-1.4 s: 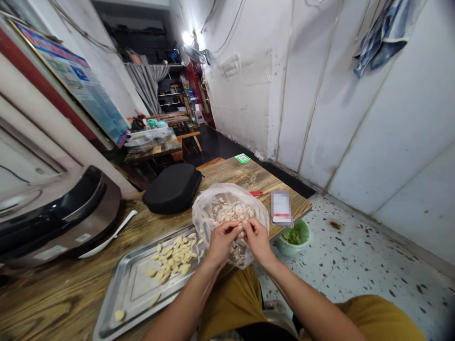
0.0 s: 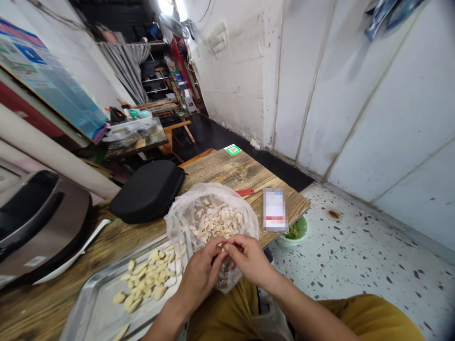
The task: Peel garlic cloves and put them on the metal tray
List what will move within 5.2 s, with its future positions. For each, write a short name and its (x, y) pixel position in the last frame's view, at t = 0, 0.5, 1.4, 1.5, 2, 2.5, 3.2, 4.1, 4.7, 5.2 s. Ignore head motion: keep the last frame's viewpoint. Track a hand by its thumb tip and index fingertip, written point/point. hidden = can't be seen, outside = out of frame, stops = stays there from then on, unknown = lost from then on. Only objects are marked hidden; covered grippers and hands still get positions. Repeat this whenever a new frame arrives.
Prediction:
garlic clove: (223, 247) (222, 241) (225, 244) (227, 239) (220, 264) (220, 281) (201, 265) (212, 266) (221, 260) hidden
left hand: (224, 254)/(227, 242) (221, 247)/(223, 245) (219, 246)/(219, 253) (221, 244)/(223, 242) (218, 260)/(226, 257) (218, 276)/(227, 286) (194, 257)/(205, 276) (207, 259)/(214, 279) (219, 265)/(223, 277) (224, 267)/(230, 276)
right hand: (225, 245)/(222, 253) (226, 241)/(221, 240) (224, 247)/(224, 242) (226, 246)/(225, 239) (218, 273)/(209, 258) (225, 272)/(214, 255) (204, 271)/(200, 263) (211, 273)/(210, 258) (220, 259)/(232, 268) (227, 247)/(234, 263)

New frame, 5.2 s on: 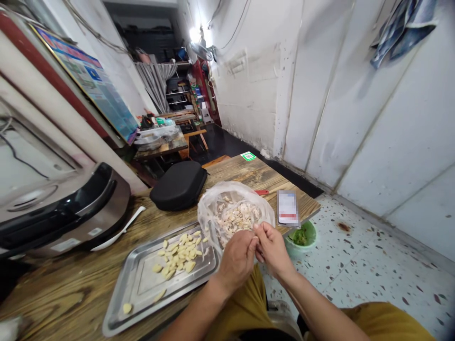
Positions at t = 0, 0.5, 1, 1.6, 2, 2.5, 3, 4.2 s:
garlic clove: hidden hidden hidden (245, 239) (243, 250) (245, 245) (248, 243) (249, 241)
left hand: (253, 238)/(256, 248) (246, 240)/(248, 250) (246, 243)/(248, 240) (245, 238)/(242, 247) (246, 235)/(240, 247) (240, 238)/(241, 256) (243, 242)/(249, 255) (246, 239)/(252, 242)
right hand: (255, 224)/(259, 239) (247, 231)/(253, 250) (248, 232)/(248, 250) (247, 242)/(247, 256) (241, 252)/(246, 257) (244, 249)/(244, 253) (248, 246)/(250, 261) (254, 253)/(245, 244)

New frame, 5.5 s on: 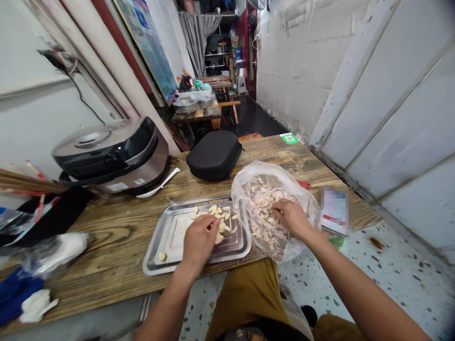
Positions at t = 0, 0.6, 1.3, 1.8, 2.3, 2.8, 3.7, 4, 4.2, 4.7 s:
garlic clove: (273, 207) (276, 205) (278, 219) (277, 220) (281, 220) (279, 222) (289, 217) (284, 220) stops
left hand: (219, 220)/(220, 225) (273, 215)/(275, 205) (275, 221)/(281, 218) (275, 223)/(280, 219) (283, 223)/(280, 222) (281, 222)/(277, 225) (277, 213)/(278, 212) (284, 220)/(289, 220) (282, 221)/(290, 220) (280, 224)/(286, 229)
right hand: (275, 211)/(273, 216) (277, 205)/(273, 209) (281, 222)/(274, 219) (281, 224)/(275, 217) (284, 225)/(278, 220) (283, 231)/(276, 223) (289, 220)/(286, 212) (288, 222)/(284, 220) (288, 223)/(283, 222) (287, 225)/(280, 223)

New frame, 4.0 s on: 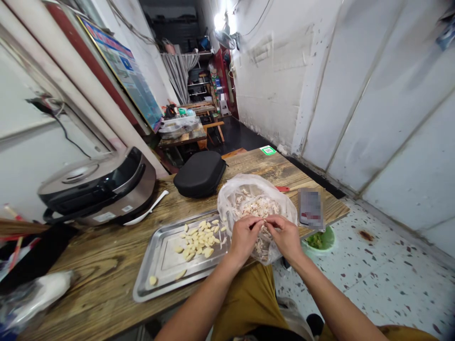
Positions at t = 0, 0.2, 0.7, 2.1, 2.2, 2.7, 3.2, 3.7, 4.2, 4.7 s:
left hand: (263, 221)/(267, 220) (261, 222)/(268, 220) (260, 225)/(266, 229) (258, 217)/(259, 228) (259, 217)/(258, 230) (260, 221)/(263, 216) (260, 221)/(262, 221) (264, 222)/(265, 219) (263, 223)/(262, 222) (262, 226)/(265, 225)
right hand: (267, 223)/(264, 222) (267, 223)/(263, 223) (266, 225)/(261, 224) (262, 226)/(256, 225) (261, 228)/(255, 226) (267, 222)/(265, 217) (266, 225)/(265, 222) (266, 225)/(266, 220) (269, 225)/(266, 234) (269, 231)/(263, 233)

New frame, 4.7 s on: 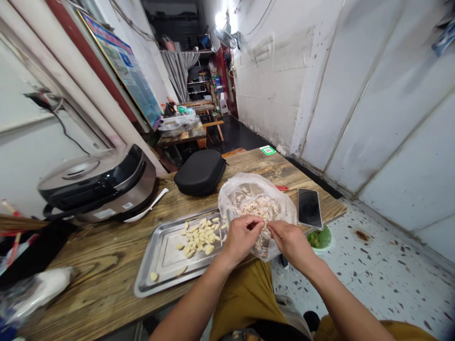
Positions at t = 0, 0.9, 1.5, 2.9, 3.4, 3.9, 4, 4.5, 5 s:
left hand: (263, 223)/(266, 223) (268, 228)/(268, 229) (265, 223)/(268, 220) (266, 228)/(271, 233) (270, 235)/(270, 228) (268, 228)/(270, 236) (267, 227)/(268, 237) (268, 219)/(266, 234) (270, 229)/(267, 239)
right hand: (270, 228)/(263, 231) (272, 221)/(273, 232) (270, 223)/(268, 222) (270, 230)/(269, 228) (268, 230)/(271, 234) (270, 221)/(273, 235) (269, 221)/(273, 234) (278, 214)/(277, 228) (269, 216)/(275, 235)

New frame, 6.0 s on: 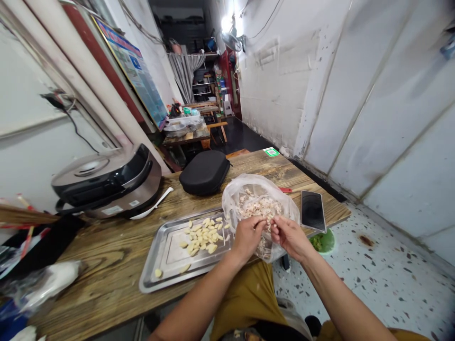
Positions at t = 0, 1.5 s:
left hand: (265, 221)/(270, 222) (207, 230)/(204, 241)
right hand: (277, 216)/(275, 226) (329, 269)/(336, 284)

